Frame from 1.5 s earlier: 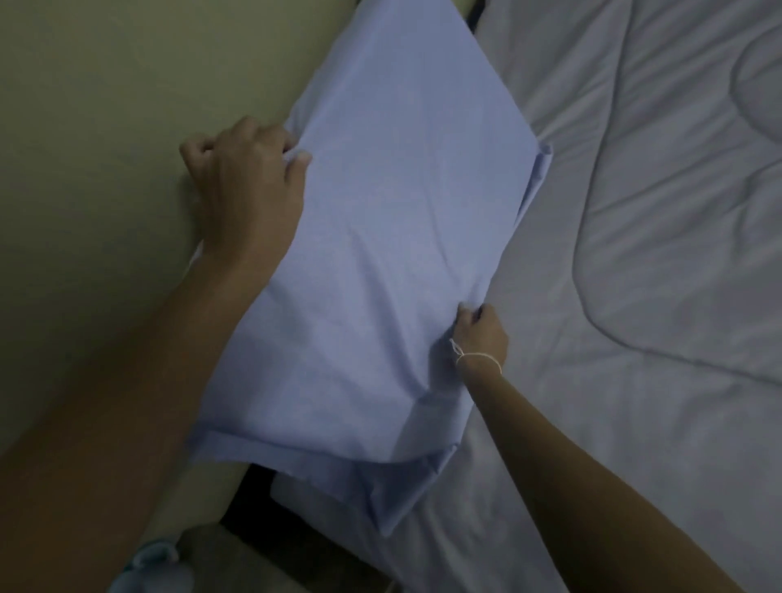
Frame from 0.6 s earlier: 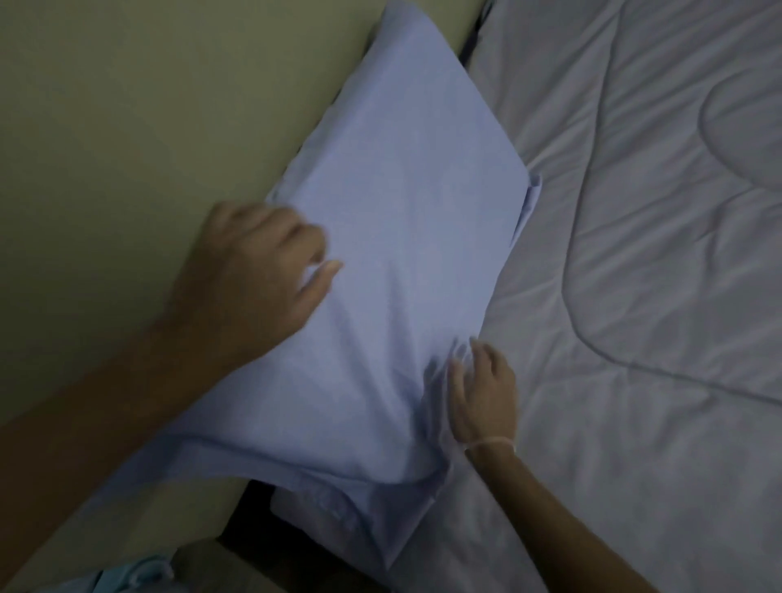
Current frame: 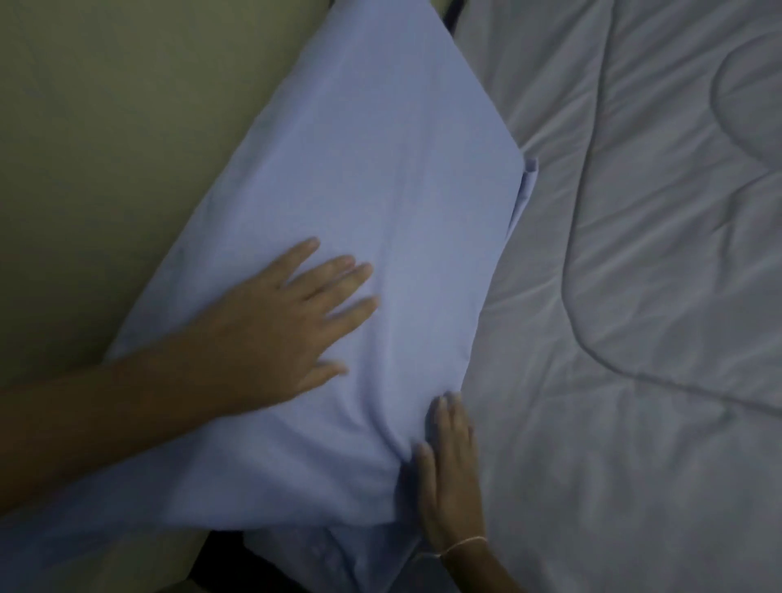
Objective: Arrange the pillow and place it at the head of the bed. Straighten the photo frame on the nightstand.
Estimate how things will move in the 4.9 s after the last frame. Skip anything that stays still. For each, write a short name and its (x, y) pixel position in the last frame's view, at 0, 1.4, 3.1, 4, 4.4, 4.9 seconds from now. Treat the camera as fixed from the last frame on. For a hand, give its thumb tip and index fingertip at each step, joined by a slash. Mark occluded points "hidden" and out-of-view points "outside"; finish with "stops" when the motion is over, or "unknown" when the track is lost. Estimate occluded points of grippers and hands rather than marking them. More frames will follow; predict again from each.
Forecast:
left hand: (342, 349)/(361, 283) (369, 246)/(377, 196) unknown
right hand: (421, 440)/(442, 394) (436, 293)/(450, 256) unknown

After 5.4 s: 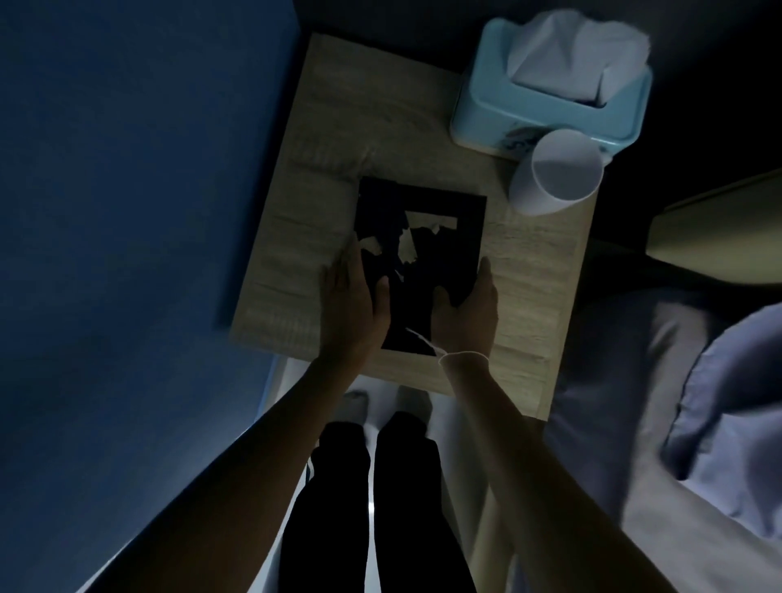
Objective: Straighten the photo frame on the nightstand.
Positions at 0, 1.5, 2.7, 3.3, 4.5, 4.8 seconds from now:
black-backed photo frame: (415, 267) (400, 313) (440, 261) (451, 180) (432, 196) (438, 156)
left hand: (386, 277)/(353, 235) (374, 384)/(393, 336) (397, 259)/(396, 222) (376, 93)/(397, 122) (370, 238)/(375, 165) (390, 210)/(374, 137)
right hand: (442, 288)/(484, 255) (404, 267)/(406, 249) (518, 306)/(515, 269) (541, 153)/(538, 166) (462, 266)/(497, 225) (472, 237)/(493, 201)

